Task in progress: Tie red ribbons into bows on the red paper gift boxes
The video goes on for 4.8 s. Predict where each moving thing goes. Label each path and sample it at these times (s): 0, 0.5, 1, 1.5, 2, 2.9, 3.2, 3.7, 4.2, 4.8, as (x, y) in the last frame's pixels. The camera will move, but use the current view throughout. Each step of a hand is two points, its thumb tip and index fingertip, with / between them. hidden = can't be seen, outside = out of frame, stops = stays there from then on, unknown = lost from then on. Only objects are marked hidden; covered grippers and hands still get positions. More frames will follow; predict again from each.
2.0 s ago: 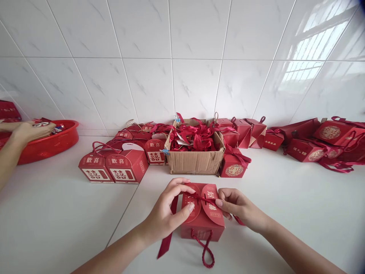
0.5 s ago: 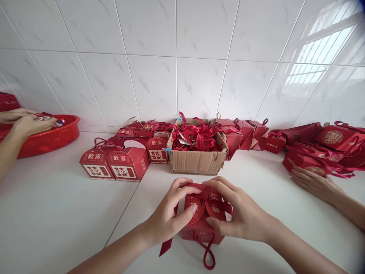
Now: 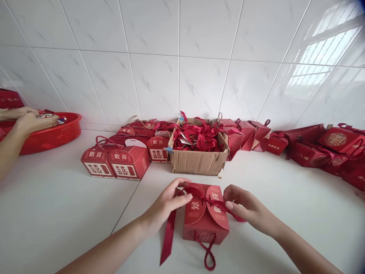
small red gift box with rope handles: (205, 214) (205, 214) (205, 214) (205, 213) (211, 216) (217, 229) (215, 222) (213, 218) (216, 216) (213, 219)
red satin ribbon: (205, 200) (206, 201) (205, 200) (206, 202) (209, 205) (235, 199) (230, 184) (224, 195) (222, 185) (218, 197)
left hand: (193, 194)/(192, 184) (194, 202)/(190, 183) (195, 204)/(196, 205) (190, 197)/(168, 199) (192, 203)/(170, 205) (240, 211)/(231, 201) (232, 198)/(224, 203) (215, 185)/(223, 185) (216, 182)/(218, 185) (209, 199)/(199, 193)
right hand: (225, 202)/(227, 206) (224, 208)/(228, 218) (226, 208)/(234, 217) (230, 208)/(239, 216) (234, 206)/(244, 213) (252, 209)/(240, 204) (255, 166)/(246, 166) (276, 219)/(272, 221) (226, 189)/(223, 189) (213, 197)/(209, 200)

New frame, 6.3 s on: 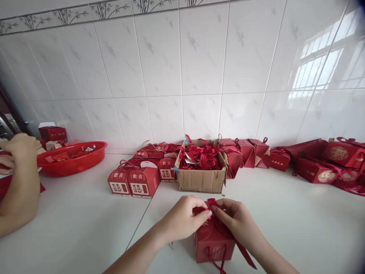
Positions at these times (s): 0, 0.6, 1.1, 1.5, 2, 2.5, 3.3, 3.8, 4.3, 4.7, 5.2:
small red gift box with rope handles: (213, 237) (215, 237) (214, 233) (218, 234) (218, 234) (219, 235) (219, 235) (219, 234) (221, 239) (217, 237) (216, 235)
red satin ribbon: (211, 206) (216, 212) (224, 224) (212, 210) (212, 210) (212, 209) (213, 210) (213, 211) (218, 215) (218, 205) (218, 205)
left hand: (213, 211)/(211, 220) (222, 215)/(221, 229) (236, 193)/(236, 205) (212, 217)/(203, 220) (209, 219)/(202, 219) (206, 224)/(208, 217) (207, 207)/(201, 218) (204, 216)/(200, 226) (223, 214)/(223, 230) (221, 176)/(227, 189) (213, 206)/(214, 209)
right hand: (211, 205)/(207, 212) (213, 212)/(208, 209) (216, 214)/(212, 219) (216, 210)/(209, 208) (217, 210)/(211, 211) (218, 211)/(211, 211) (218, 211)/(212, 212) (219, 212)/(213, 213) (220, 221)/(210, 215) (216, 210)/(223, 227) (217, 206)/(219, 224)

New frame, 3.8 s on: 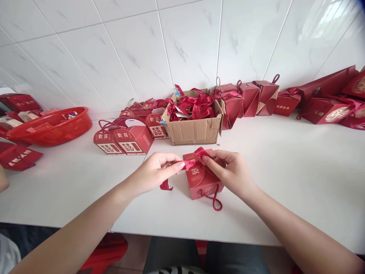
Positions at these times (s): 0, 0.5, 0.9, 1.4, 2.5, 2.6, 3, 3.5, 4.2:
small red gift box with rope handles: (203, 177) (202, 182) (199, 180) (199, 179) (198, 179) (199, 179) (201, 180) (199, 180) (195, 182)
red satin ribbon: (197, 158) (202, 161) (203, 152) (203, 153) (198, 159) (198, 159) (201, 160) (199, 156) (200, 165)
left hand: (187, 164)/(184, 173) (205, 159)/(204, 175) (205, 118)/(214, 135) (197, 153)/(199, 156) (199, 162)/(196, 164) (199, 161)/(197, 163) (194, 160)/(200, 162) (196, 157)/(195, 151) (196, 167)/(196, 167)
right hand: (204, 158)/(198, 161) (205, 166)/(195, 163) (200, 158)/(208, 172) (201, 154)/(204, 169) (203, 162)/(201, 161) (200, 166)/(199, 161) (204, 162)/(202, 166) unknown

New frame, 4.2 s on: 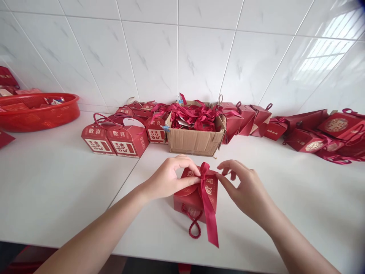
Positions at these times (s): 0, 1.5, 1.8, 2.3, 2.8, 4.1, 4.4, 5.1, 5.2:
red satin ribbon: (204, 177) (200, 184) (200, 184) (199, 184) (199, 184) (202, 188) (200, 186) (201, 178) (202, 177)
left hand: (201, 179)/(201, 179) (188, 177)/(191, 177) (196, 186)/(191, 177) (193, 186)/(191, 176) (194, 185)/(192, 176) (205, 183)/(187, 180) (203, 181)/(189, 178) (203, 177)/(189, 175) (203, 179)/(191, 175)
right hand: (219, 175)/(219, 173) (221, 188)/(194, 198) (222, 189)/(191, 197) (221, 190)/(190, 197) (220, 189)/(191, 198) (216, 193)/(192, 204) unknown

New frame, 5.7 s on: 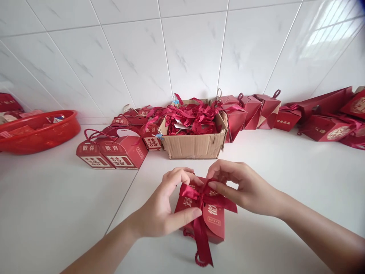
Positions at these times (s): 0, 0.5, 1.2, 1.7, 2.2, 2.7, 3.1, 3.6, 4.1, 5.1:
small red gift box with rope handles: (202, 211) (204, 211) (205, 214) (202, 215) (204, 217) (203, 217) (198, 216) (191, 226) (190, 228) (191, 224)
red satin ribbon: (203, 196) (203, 198) (204, 198) (202, 202) (202, 201) (202, 202) (199, 203) (189, 210) (189, 213) (191, 210)
left hand: (198, 206)/(188, 195) (204, 197)/(177, 199) (201, 196)/(175, 203) (201, 205)/(193, 203) (200, 198)/(174, 203) (202, 203)/(175, 208) (195, 200)/(176, 202) (183, 184)/(176, 202) (185, 183)/(178, 202) (173, 173)/(173, 197)
right hand: (214, 185)/(210, 186) (213, 182)/(209, 179) (216, 180)/(213, 178) (216, 188)/(215, 182) (210, 183)/(220, 189) (213, 181)/(225, 186) (218, 176)/(209, 178) (198, 207)/(195, 207) (199, 209)/(199, 214) (220, 188)/(201, 179)

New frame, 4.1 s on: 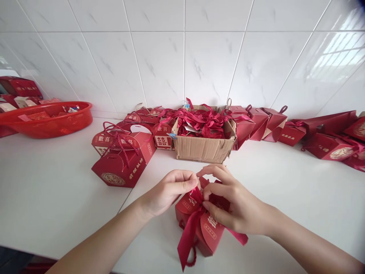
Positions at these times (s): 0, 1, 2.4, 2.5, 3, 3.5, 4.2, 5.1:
small red gift box with rope handles: (203, 218) (204, 215) (272, 171) (273, 157) (265, 150) (252, 144) (251, 141) (251, 141)
red satin ribbon: (202, 205) (204, 203) (276, 155) (279, 145) (269, 138) (255, 135) (256, 130) (256, 130)
left hand: (200, 178)/(191, 195) (190, 167)/(187, 190) (194, 169)/(208, 178) (194, 169)/(207, 177) (195, 169)/(208, 179) (195, 169)/(208, 179) (196, 170)/(207, 182) (169, 187)/(172, 178)
right hand: (209, 204)/(210, 208) (230, 187)/(213, 177) (271, 167)/(276, 155) (268, 152)/(280, 145) (269, 152)/(272, 139) (259, 146)/(260, 145) (248, 153)/(247, 153) (252, 156)/(255, 164)

